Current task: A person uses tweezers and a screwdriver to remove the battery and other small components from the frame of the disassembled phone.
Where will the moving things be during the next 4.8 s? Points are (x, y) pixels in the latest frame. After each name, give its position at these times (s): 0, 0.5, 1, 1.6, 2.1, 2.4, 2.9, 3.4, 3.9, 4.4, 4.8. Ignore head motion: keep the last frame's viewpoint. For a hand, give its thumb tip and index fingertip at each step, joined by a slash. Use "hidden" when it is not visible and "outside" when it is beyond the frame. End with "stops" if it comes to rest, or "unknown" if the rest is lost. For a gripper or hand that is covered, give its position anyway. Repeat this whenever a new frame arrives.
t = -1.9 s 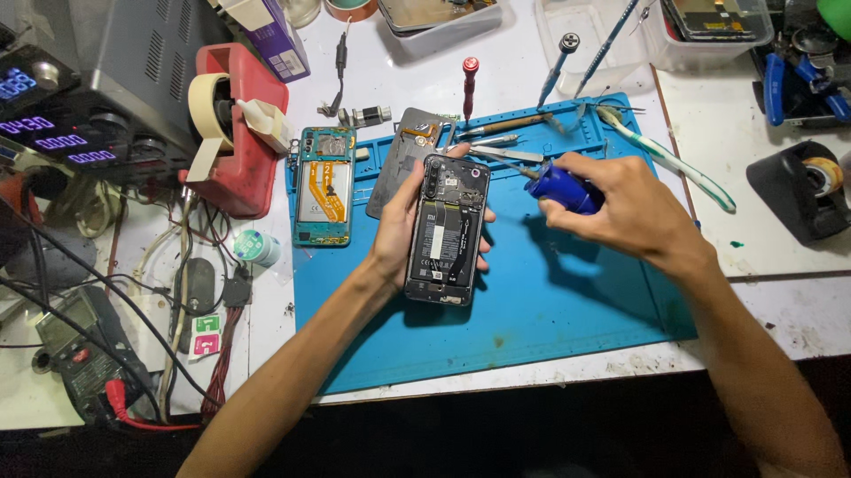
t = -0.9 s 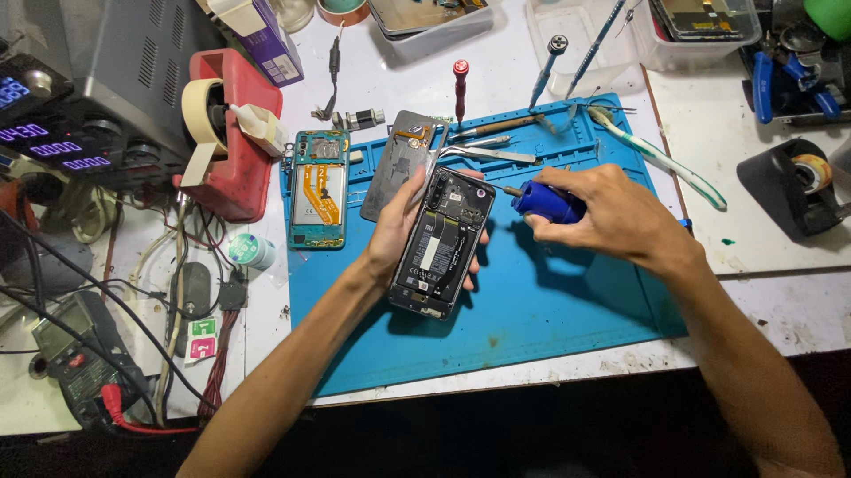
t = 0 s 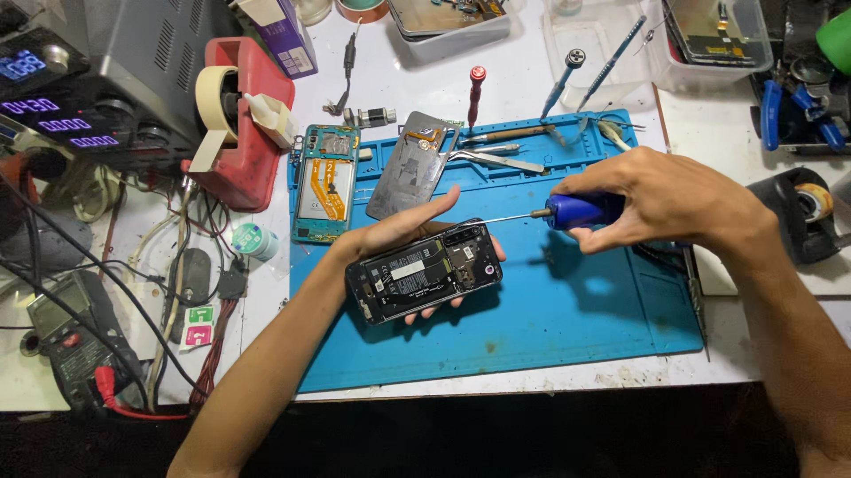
black phone with exposed battery: (424, 272) (425, 277) (426, 277) (427, 279) (428, 279) (428, 280) (429, 281) (431, 273) (453, 263) (488, 268) (476, 269)
blue electric rotary tool with thin metal rod: (585, 210) (594, 227) (585, 233) (580, 234) (575, 235) (571, 236) (562, 235) (562, 224) (590, 195) (609, 178) (600, 184)
left hand: (454, 189)/(504, 260) (471, 200)/(506, 279) (472, 201)/(508, 278) (473, 201)/(506, 282) (477, 200)/(507, 281) (476, 203)/(507, 283) (476, 202)/(507, 283) (462, 184)/(514, 269) (446, 174)/(517, 219) (470, 203)/(477, 214) (473, 210)/(462, 206)
right hand: (575, 248)/(553, 200) (584, 263)/(565, 223) (573, 269)/(555, 222) (566, 272)/(551, 225) (563, 268)/(548, 229) (559, 270)/(548, 233) (548, 270)/(533, 228) (548, 261)/(528, 210) (576, 226)/(564, 191) (594, 205)/(591, 168) (582, 212)/(578, 176)

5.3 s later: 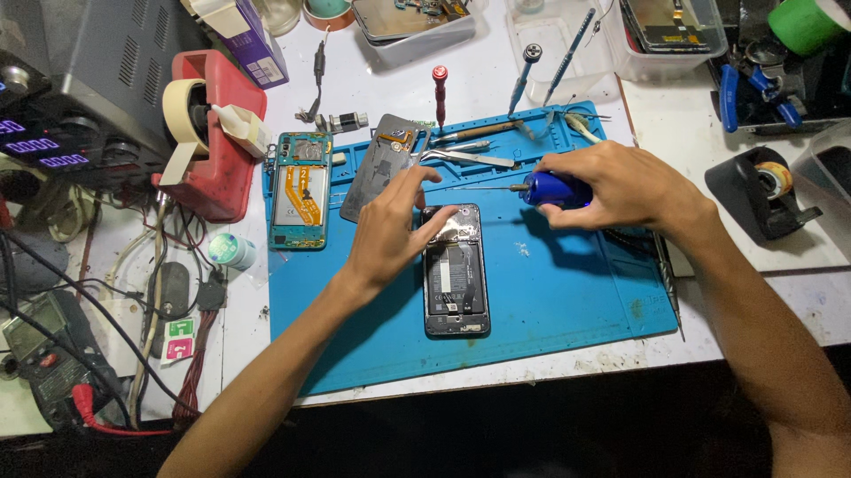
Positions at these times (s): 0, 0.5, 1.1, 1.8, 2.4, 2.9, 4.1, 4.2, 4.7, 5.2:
black phone with exposed battery: (455, 270) (455, 270) (455, 270) (455, 270) (455, 270) (455, 270) (452, 273) (451, 276) (451, 275) (431, 215)
blue electric rotary tool with thin metal rod: (560, 191) (550, 206) (569, 202) (596, 165) (602, 163) (579, 176) (561, 167) (563, 166) (563, 166) (548, 174)
left hand: (453, 210)/(437, 186) (456, 212)/(456, 217) (451, 216)/(449, 221) (429, 201)/(400, 214) (392, 289)/(395, 304) (398, 435)/(387, 426) (462, 280)/(452, 203) (461, 267)/(448, 207) (458, 219)/(459, 212) (415, 157)/(429, 133)
right hand: (545, 218)/(534, 180) (535, 230)/(515, 192) (551, 227)/(532, 196) (578, 195)/(569, 157) (581, 189)/(579, 151) (564, 207)/(556, 164) (541, 191)/(539, 140) (543, 188)/(543, 138) (540, 188)/(542, 139) (529, 195)/(534, 163)

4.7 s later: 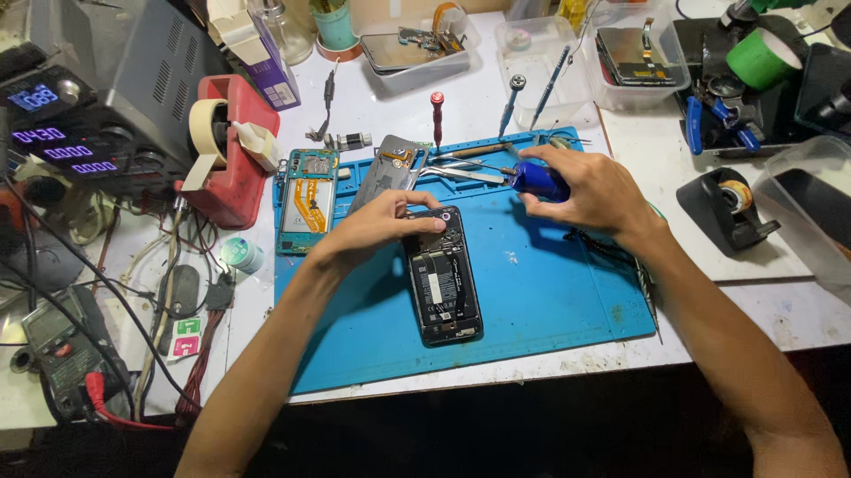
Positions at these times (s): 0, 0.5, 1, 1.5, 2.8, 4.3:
black phone with exposed battery: (441, 275) (424, 221) (418, 235) (422, 252) (422, 264) (416, 248)
blue electric rotary tool with thin metal rod: (543, 182) (529, 189) (511, 216) (506, 222) (512, 226) (511, 229)
left hand: (448, 225)/(450, 220) (411, 170)/(424, 151) (372, 160)/(430, 162) (379, 165)/(449, 183) (396, 172)/(460, 203) (385, 165)/(440, 180)
right hand: (522, 201)/(524, 158) (513, 207)/(517, 179) (493, 230)/(497, 207) (488, 238)/(491, 215) (496, 241)/(495, 216) (494, 246)/(494, 225)

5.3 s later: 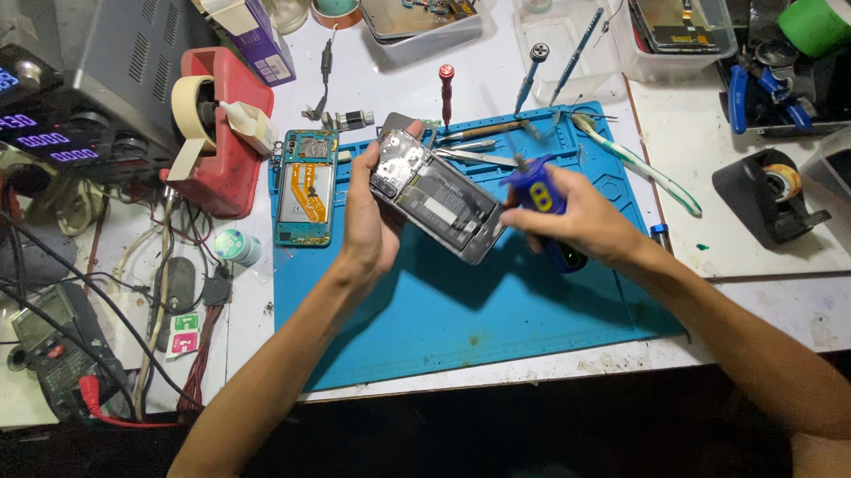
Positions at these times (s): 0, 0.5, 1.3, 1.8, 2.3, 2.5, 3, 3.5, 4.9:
black phone with exposed battery: (437, 197) (498, 262) (442, 224) (451, 238) (448, 238) (449, 239) (446, 236) stops
blue electric rotary tool with thin metal rod: (548, 210) (573, 183) (549, 193) (546, 196) (539, 211) (539, 212) (537, 208) (531, 221) (561, 195)
left hand: (381, 148)/(418, 127) (457, 204)/(506, 226) (399, 164)/(461, 152) (421, 175)/(485, 172) (425, 176)/(489, 187) (425, 177)/(490, 190) (423, 177)/(489, 181) (424, 173)/(486, 193) (417, 176)/(478, 175)
right hand: (509, 222)/(515, 203) (523, 186)/(534, 163) (528, 215)/(530, 189) (524, 220)/(523, 191) (520, 230)/(519, 207) (518, 234)/(516, 208) (516, 232)/(514, 207) (512, 243)/(508, 218) (537, 219)/(542, 196)

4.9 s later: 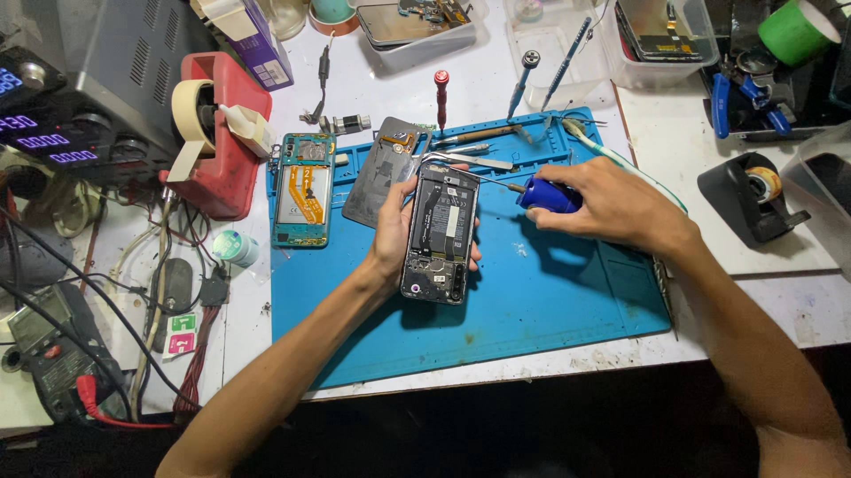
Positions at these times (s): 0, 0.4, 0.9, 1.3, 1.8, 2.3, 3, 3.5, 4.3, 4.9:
black phone with exposed battery: (440, 234) (436, 229) (445, 241) (444, 239) (445, 239) (444, 239) (440, 232) (439, 227) (356, 171) (370, 174)
blue electric rotary tool with thin metal rod: (552, 197) (560, 194) (542, 200) (534, 211) (539, 201) (536, 203) (518, 232) (518, 240) (493, 250) (500, 256)
left hand: (413, 178)/(472, 177) (407, 179)/(463, 183) (422, 179)/(487, 191) (416, 171)/(486, 177) (412, 170)/(484, 175) (411, 169)/(484, 175) (410, 173)/(473, 172) (401, 160)/(469, 176) (282, 142)/(338, 104) (304, 135)/(356, 96)
right hand: (530, 219)/(534, 197) (539, 215)/(541, 190) (524, 224)/(524, 198) (514, 233)/(516, 211) (516, 223)/(518, 199) (515, 225)/(516, 202) (498, 256)/(497, 233) (501, 261)/(491, 237) (480, 278)/(472, 245) (486, 283)/(477, 249)

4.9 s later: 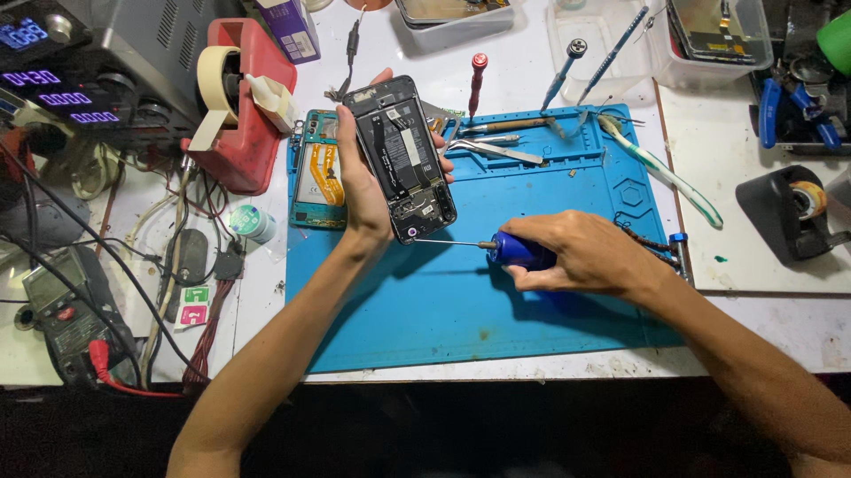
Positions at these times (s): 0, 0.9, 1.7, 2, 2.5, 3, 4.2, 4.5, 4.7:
black phone with exposed battery: (399, 158) (397, 160) (439, 191) (449, 205) (467, 236) (476, 242) (488, 261) (518, 218) (580, 174)
blue electric rotary tool with thin metal rod: (524, 252) (522, 254) (565, 206) (561, 188) (564, 192) (579, 191) stops
left hand: (336, 111)/(390, 74) (334, 114)/(386, 80) (395, 126)/(455, 114) (435, 142)/(484, 157) (498, 209)/(489, 216) (471, 168)/(506, 196) (368, 116)/(371, 120) (366, 148)/(326, 116) (363, 154)/(321, 118)
right hand: (508, 279)/(500, 243) (506, 279)/(496, 244) (537, 201)/(545, 188) (544, 210)/(561, 162) (551, 200)/(560, 159) (518, 212)/(508, 167) (516, 215)/(505, 176) (558, 171)/(543, 147) (643, 125)/(619, 113)

